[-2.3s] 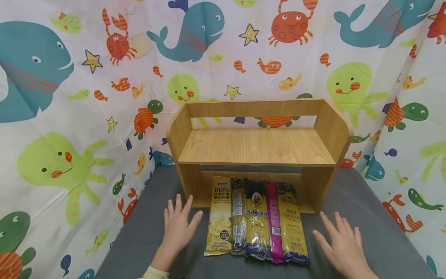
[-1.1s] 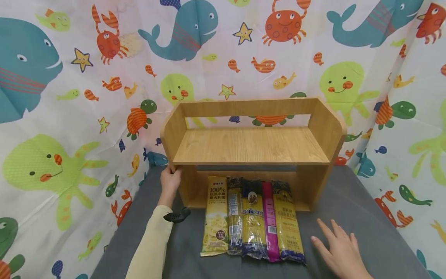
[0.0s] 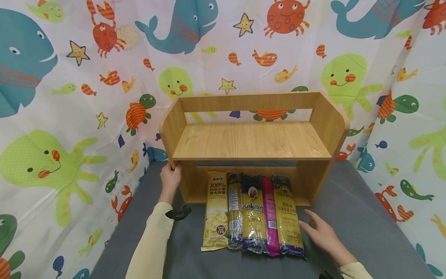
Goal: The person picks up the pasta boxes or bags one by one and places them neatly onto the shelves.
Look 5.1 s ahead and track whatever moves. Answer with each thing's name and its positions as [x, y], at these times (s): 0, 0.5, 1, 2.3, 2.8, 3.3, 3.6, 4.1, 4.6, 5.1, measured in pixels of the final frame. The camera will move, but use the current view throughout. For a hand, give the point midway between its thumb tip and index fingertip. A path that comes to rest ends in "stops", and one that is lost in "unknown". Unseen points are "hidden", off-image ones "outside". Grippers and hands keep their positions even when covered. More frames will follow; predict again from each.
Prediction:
yellow spaghetti bag with navy ends: [287, 215] [287, 214] [286, 214] [294, 236] [288, 234] [262, 227] [256, 209] [247, 167] [239, 150] [232, 144]
right hand: [302, 213] [290, 214] [285, 212] [296, 235] [290, 233] [265, 224] [258, 202] [249, 162] [242, 146] [239, 140]

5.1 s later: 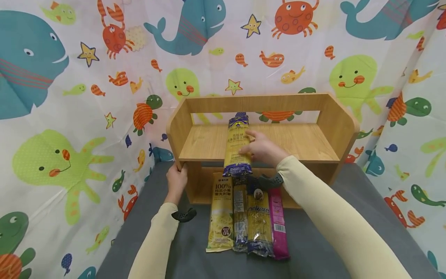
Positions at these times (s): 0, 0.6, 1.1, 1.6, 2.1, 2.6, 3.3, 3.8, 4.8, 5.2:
yellow spaghetti bag with navy ends: [238, 145] [239, 145] [238, 145] [237, 144] [225, 143] [205, 143] [193, 142] stops
right hand: [245, 141] [253, 135] [249, 152] [239, 162] [225, 160] [204, 160] [192, 160] [191, 158] [259, 181] [293, 191]

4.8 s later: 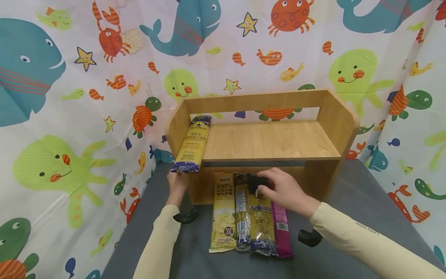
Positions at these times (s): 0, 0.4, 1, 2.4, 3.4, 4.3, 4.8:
pink and purple pasta bag: [280, 217] [280, 217] [280, 217] [279, 215] [279, 216] [291, 220] [300, 227]
right hand: [259, 180] [294, 189] [288, 207] [275, 211] [275, 212] [293, 217] [304, 223]

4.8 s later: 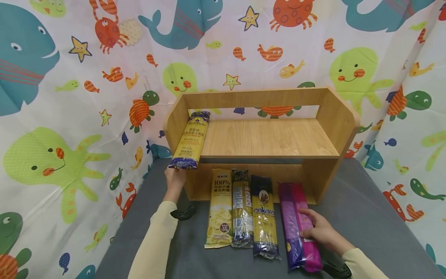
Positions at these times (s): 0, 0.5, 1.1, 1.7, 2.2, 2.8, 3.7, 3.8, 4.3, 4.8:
pink and purple pasta bag: [298, 225] [302, 230] [290, 231] [265, 228] [262, 213] [257, 173] [245, 143] stops
right hand: [301, 221] [302, 222] [289, 219] [267, 218] [262, 199] [259, 163] [252, 136] [252, 135] [254, 129] [263, 129]

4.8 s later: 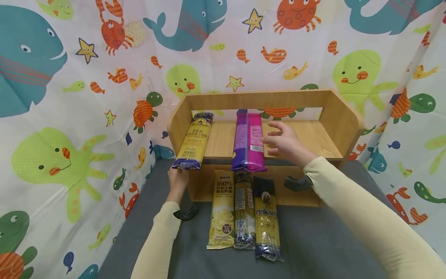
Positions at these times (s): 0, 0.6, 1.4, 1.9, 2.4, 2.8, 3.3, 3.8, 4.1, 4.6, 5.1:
pink and purple pasta bag: [249, 141] [249, 141] [236, 141] [221, 140] stops
right hand: [266, 130] [263, 145] [237, 156] [221, 156] [222, 154] [255, 161] [290, 182] [291, 201] [279, 210] [268, 212] [266, 211]

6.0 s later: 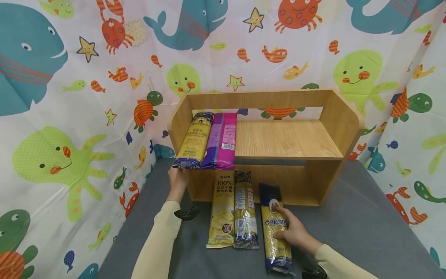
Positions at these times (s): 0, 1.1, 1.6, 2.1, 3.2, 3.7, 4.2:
blue and yellow Ankara spaghetti bag: [275, 228] [302, 237] [312, 232] [312, 222] [289, 165] [271, 151] [256, 141]
right hand: [277, 221] [304, 228] [313, 223] [312, 211] [290, 153] [277, 142] [263, 137]

